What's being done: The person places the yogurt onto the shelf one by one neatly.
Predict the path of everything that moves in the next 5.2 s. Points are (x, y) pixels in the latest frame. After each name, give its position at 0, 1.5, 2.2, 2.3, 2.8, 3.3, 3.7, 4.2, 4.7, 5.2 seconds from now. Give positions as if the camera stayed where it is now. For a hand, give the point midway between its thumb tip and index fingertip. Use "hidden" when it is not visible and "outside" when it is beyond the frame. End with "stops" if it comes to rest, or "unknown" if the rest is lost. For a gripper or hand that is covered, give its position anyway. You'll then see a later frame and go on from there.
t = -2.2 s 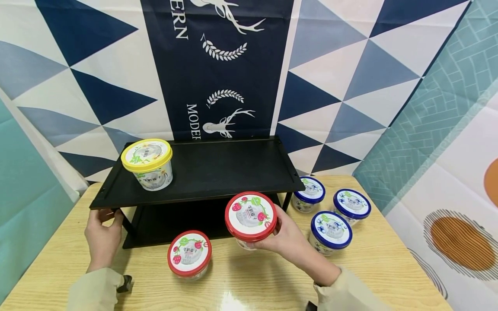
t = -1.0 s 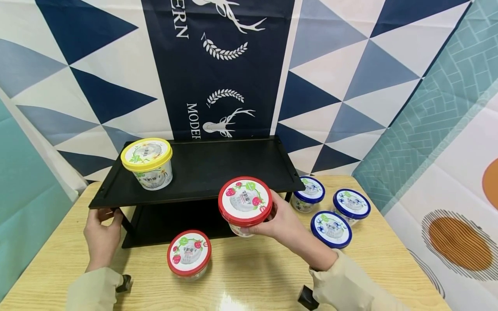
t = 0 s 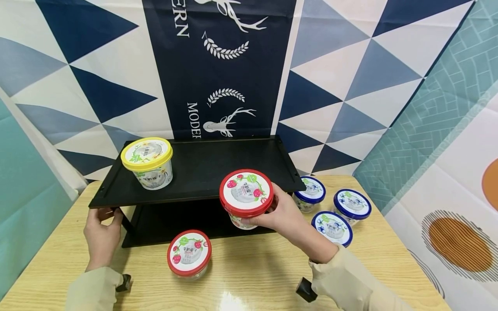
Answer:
red-lidded strawberry yogurt tub: (247, 199) (247, 174) (247, 165) (247, 163) (245, 160) (244, 159) (241, 159) (236, 160) (233, 160) (229, 159)
right hand: (258, 198) (259, 174) (259, 164) (258, 163) (256, 159) (255, 158) (252, 158) (247, 158) (244, 158) (241, 156)

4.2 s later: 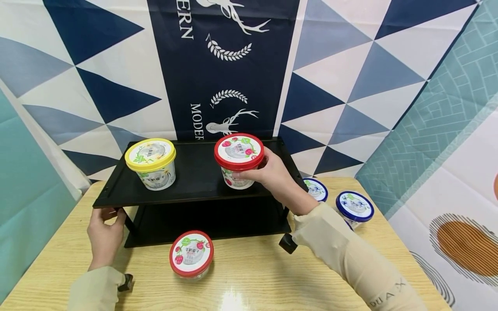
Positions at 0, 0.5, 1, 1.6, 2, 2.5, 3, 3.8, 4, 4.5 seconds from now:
red-lidded strawberry yogurt tub: (239, 161) (235, 161) (232, 160) (228, 158) (226, 159) (223, 159) (219, 161) (209, 162) (208, 162) (205, 163)
right hand: (250, 159) (246, 159) (243, 157) (239, 157) unknown

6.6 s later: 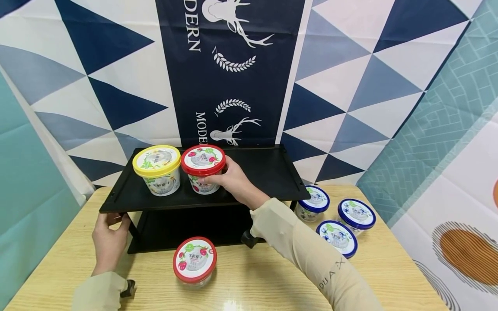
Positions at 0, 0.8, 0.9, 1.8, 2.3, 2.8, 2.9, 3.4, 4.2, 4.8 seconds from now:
right hand: (215, 166) (215, 166) (215, 166) (231, 166) (248, 168) (259, 177) (261, 180) (263, 188) (255, 212) (246, 227)

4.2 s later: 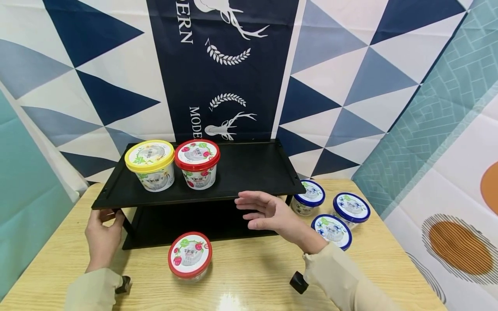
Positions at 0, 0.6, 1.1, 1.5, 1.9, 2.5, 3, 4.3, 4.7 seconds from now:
right hand: (251, 208) (242, 223) (238, 230) (233, 234) (228, 239) (219, 244) (210, 248) (203, 253) (200, 257)

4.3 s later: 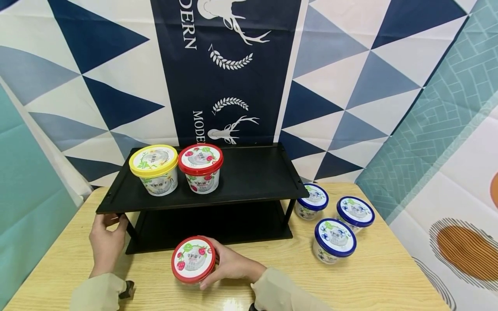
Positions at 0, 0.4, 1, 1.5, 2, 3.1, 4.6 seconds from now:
red-lidded strawberry yogurt tub: (194, 262) (194, 262) (194, 262) (195, 261) (206, 251) (227, 237) (260, 218)
right hand: (206, 258) (203, 261) (204, 260) (204, 259) (215, 250) (238, 235) (271, 218)

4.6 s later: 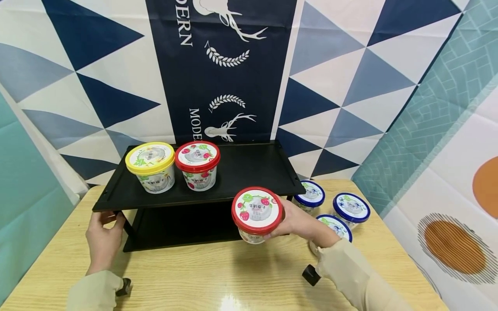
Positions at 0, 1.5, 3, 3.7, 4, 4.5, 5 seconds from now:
red-lidded strawberry yogurt tub: (257, 215) (260, 204) (261, 179) (260, 170) (259, 168) (254, 165) (251, 164)
right hand: (268, 214) (270, 203) (273, 180) (271, 170) (269, 167) (264, 164) (262, 163)

